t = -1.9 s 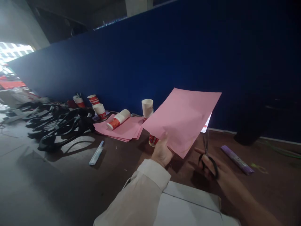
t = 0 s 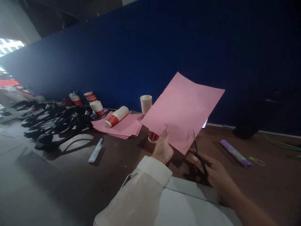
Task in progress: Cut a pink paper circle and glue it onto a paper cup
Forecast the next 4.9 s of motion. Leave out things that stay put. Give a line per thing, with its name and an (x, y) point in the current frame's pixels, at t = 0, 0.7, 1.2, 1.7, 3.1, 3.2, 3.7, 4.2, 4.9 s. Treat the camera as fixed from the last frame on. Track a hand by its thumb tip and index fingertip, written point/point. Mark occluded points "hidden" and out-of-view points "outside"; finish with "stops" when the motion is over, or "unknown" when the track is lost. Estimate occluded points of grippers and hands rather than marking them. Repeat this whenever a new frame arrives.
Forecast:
pink paper sheet: (182, 113) (182, 115) (182, 119) (174, 130) stops
left hand: (169, 127)/(171, 123) (169, 127)/(170, 123) (168, 128)/(172, 125) (170, 127)/(172, 127) (168, 126)/(169, 123) (169, 126)/(169, 123) (168, 126)/(169, 123) (167, 126)/(169, 124) (180, 137)/(180, 136)
right hand: (189, 157)/(186, 152) (189, 158)/(186, 152) (189, 157)/(186, 151) (189, 158)/(187, 156) (188, 159)/(193, 169) (188, 159)/(192, 168) (187, 159)/(187, 162) stops

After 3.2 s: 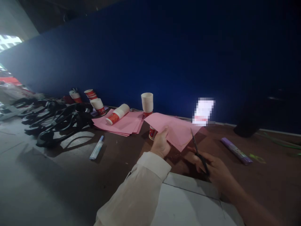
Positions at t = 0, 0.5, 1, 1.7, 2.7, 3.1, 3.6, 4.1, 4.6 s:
left hand: (170, 124)/(170, 120) (169, 124)/(170, 121) (168, 124)/(170, 122) (181, 135)/(181, 133) (180, 135)/(182, 133) (180, 135)/(181, 133) stops
right hand: (189, 156)/(193, 165) (188, 156)/(188, 159) (189, 154)/(190, 160) (189, 153)/(188, 159) (190, 153)/(186, 154) (190, 153)/(186, 152) (191, 154)/(186, 151) (192, 153)/(186, 151) (192, 156)/(187, 156)

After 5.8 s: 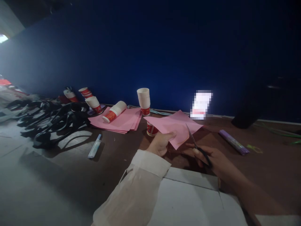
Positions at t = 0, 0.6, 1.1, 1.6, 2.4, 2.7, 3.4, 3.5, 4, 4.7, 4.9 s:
pink paper sheet: (175, 126) (175, 126) (175, 127) (176, 127) (179, 127) (179, 127) (180, 127) (180, 127) (181, 127) (184, 128) (185, 128)
left hand: (180, 131)/(178, 128) (181, 131)/(178, 129) (180, 131)/(176, 128) (179, 131)/(177, 130) (178, 130)/(177, 129) (178, 130)/(176, 130) (175, 131)/(176, 130) (175, 130)/(177, 130) (176, 129)/(175, 130) (179, 132)/(175, 134) (178, 132)/(175, 134)
right hand: (189, 148)/(193, 160) (190, 148)/(199, 162) (190, 148)/(189, 156) (191, 149)/(196, 161) (191, 152)/(195, 163) (190, 152)/(190, 160) (190, 152)/(186, 154) (190, 153)/(186, 155) (188, 153)/(184, 155) (190, 151)/(184, 151) (191, 151)/(185, 150)

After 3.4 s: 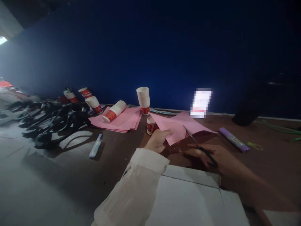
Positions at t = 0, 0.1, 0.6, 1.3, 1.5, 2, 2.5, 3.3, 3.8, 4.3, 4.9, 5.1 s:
pink paper sheet: (180, 125) (180, 125) (180, 125) (184, 126) (184, 127) (184, 127) (185, 127) (189, 125) (191, 120) (187, 122) (188, 123) (192, 123)
left hand: (175, 129)/(176, 129) (175, 129)/(177, 129) (176, 127)/(175, 129) (178, 130)/(175, 132) (177, 130)/(175, 133) (179, 130)/(175, 132) (179, 130)/(176, 133) (173, 121)/(176, 125) (184, 124)/(184, 128) (182, 125)/(180, 129) (184, 127)/(183, 129) (184, 127)/(183, 129)
right hand: (190, 150)/(186, 152) (190, 151)/(186, 153) (188, 151)/(184, 153) (189, 149)/(185, 149) (191, 148)/(185, 149) (191, 150)/(185, 150) (192, 152)/(187, 150) (189, 145)/(187, 148) (186, 149)/(185, 144) (185, 150)/(183, 147) (186, 150)/(194, 158) (186, 150)/(194, 157)

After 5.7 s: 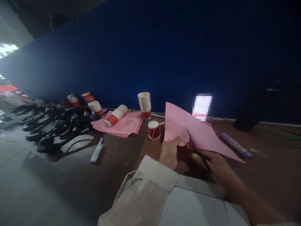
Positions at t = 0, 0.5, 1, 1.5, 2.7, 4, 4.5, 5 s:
pink paper sheet: (192, 130) (191, 131) (192, 133) (191, 131) (196, 133) (202, 127) stops
black-handled scissors: (196, 150) (196, 150) (196, 151) (197, 158) (197, 152) (198, 150) stops
left hand: (185, 133)/(183, 134) (184, 133)/(183, 134) (182, 133)/(180, 133) (179, 132)/(174, 132) (185, 135)/(181, 138) (188, 137)/(186, 138) unknown
right hand: (188, 154)/(198, 165) (188, 156)/(200, 166) (187, 155)/(199, 168) (189, 163)/(191, 168) (193, 153)/(192, 160) (192, 153)/(188, 153) (192, 156)/(190, 155) (193, 155)/(191, 156)

